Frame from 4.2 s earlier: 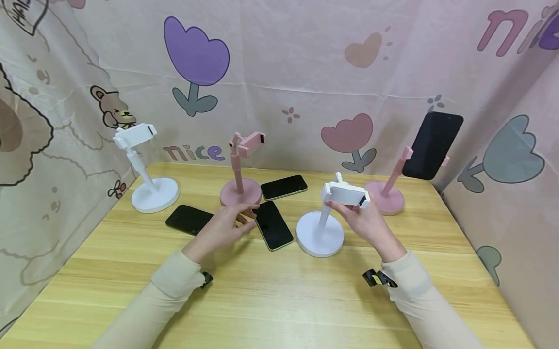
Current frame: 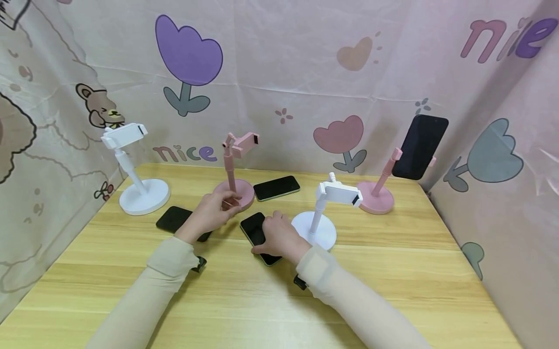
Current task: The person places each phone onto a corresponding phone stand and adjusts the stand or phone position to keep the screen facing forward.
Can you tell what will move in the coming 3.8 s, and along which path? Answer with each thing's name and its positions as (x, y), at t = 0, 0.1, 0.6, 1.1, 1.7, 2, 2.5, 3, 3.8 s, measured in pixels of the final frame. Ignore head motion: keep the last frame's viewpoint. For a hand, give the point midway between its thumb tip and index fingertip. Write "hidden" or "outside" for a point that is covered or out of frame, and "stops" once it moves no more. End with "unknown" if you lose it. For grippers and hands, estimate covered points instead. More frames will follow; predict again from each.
black phone with pale green edge: (260, 238) (260, 239) (259, 240) (258, 242) (260, 243) (263, 243) (266, 239) (270, 235) (284, 224)
left hand: (233, 204) (234, 204) (233, 204) (232, 204) (233, 205) (233, 206) (235, 205) (239, 206) (253, 206)
right hand: (253, 242) (253, 243) (250, 243) (249, 242) (250, 240) (251, 235) (255, 231) (257, 230) (274, 218)

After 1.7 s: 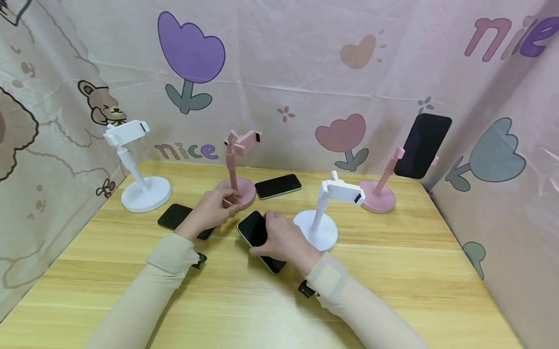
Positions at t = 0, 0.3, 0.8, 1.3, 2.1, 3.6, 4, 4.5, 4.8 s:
black phone with pale green edge: (262, 241) (264, 241) (267, 237) (273, 234) (287, 222) (367, 186) (378, 179) stops
left hand: (234, 203) (235, 204) (237, 204) (241, 204) (255, 205) (314, 195) (324, 191) stops
right hand: (252, 238) (253, 233) (256, 229) (259, 228) (276, 216) (367, 175) (382, 167) (380, 168) (384, 165)

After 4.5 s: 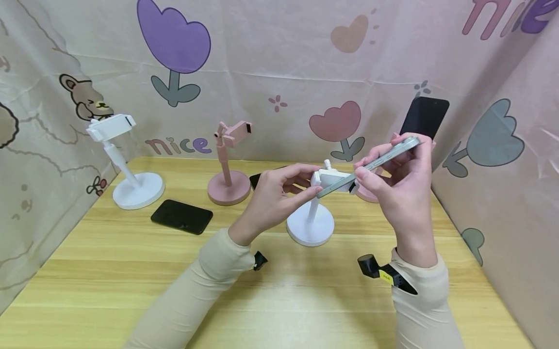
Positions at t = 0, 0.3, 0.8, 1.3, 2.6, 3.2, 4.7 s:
black phone with pale green edge: (369, 168) (371, 166) (380, 161) (377, 157) (368, 152) (360, 150) (348, 170)
right hand: (372, 156) (377, 153) (383, 146) (376, 138) (361, 135) (349, 135) (347, 153)

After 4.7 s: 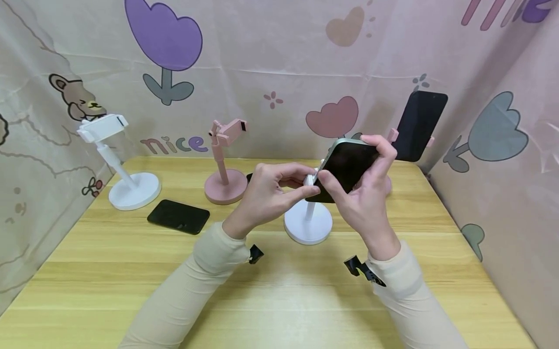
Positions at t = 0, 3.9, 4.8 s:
white phone stand: (311, 207) hidden (311, 170)
black phone with pale green edge: (342, 170) hidden (340, 131)
left hand: (314, 186) (280, 189) (268, 215)

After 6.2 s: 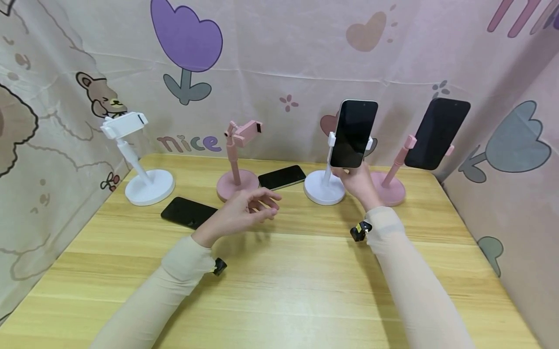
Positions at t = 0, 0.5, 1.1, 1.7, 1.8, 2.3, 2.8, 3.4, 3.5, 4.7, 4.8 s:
pink phone stand: (234, 163) (234, 163) (234, 163) (234, 163) (232, 164) (233, 164) (232, 167) (235, 175) (236, 178) (271, 198) (273, 199)
left hand: (272, 209) (254, 193) (220, 161) (221, 136) (222, 134) (223, 132) (222, 136) (224, 146) (225, 148) (264, 166) (267, 167)
right hand: (331, 164) (325, 171) (300, 176) (255, 172) (249, 169) (230, 166) (226, 168) (226, 164) (227, 167) (262, 187) (264, 188)

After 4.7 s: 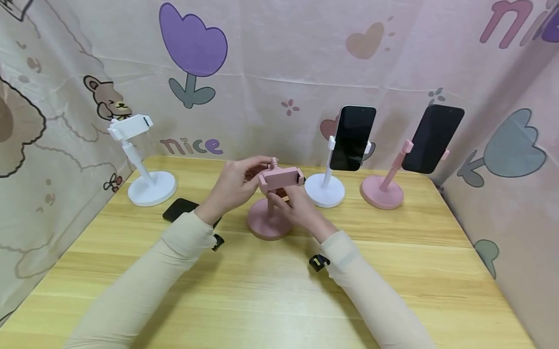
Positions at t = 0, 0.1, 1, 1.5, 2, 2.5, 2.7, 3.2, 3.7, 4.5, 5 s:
pink phone stand: (272, 199) (274, 200) (288, 211) stops
black phone with light edge: (284, 176) (284, 176) (284, 176) (284, 176) (284, 176) (284, 176) (284, 176) (288, 178) (289, 177) (286, 180) (277, 188)
left hand: (265, 168) (268, 169) (285, 178) (289, 182) (277, 175) (267, 172) (265, 172) (266, 180) (265, 184) (261, 190) (251, 199)
right hand: (263, 189) (265, 189) (281, 194) (284, 202) (284, 200) (285, 203) (285, 206) (288, 225) (287, 231) stops

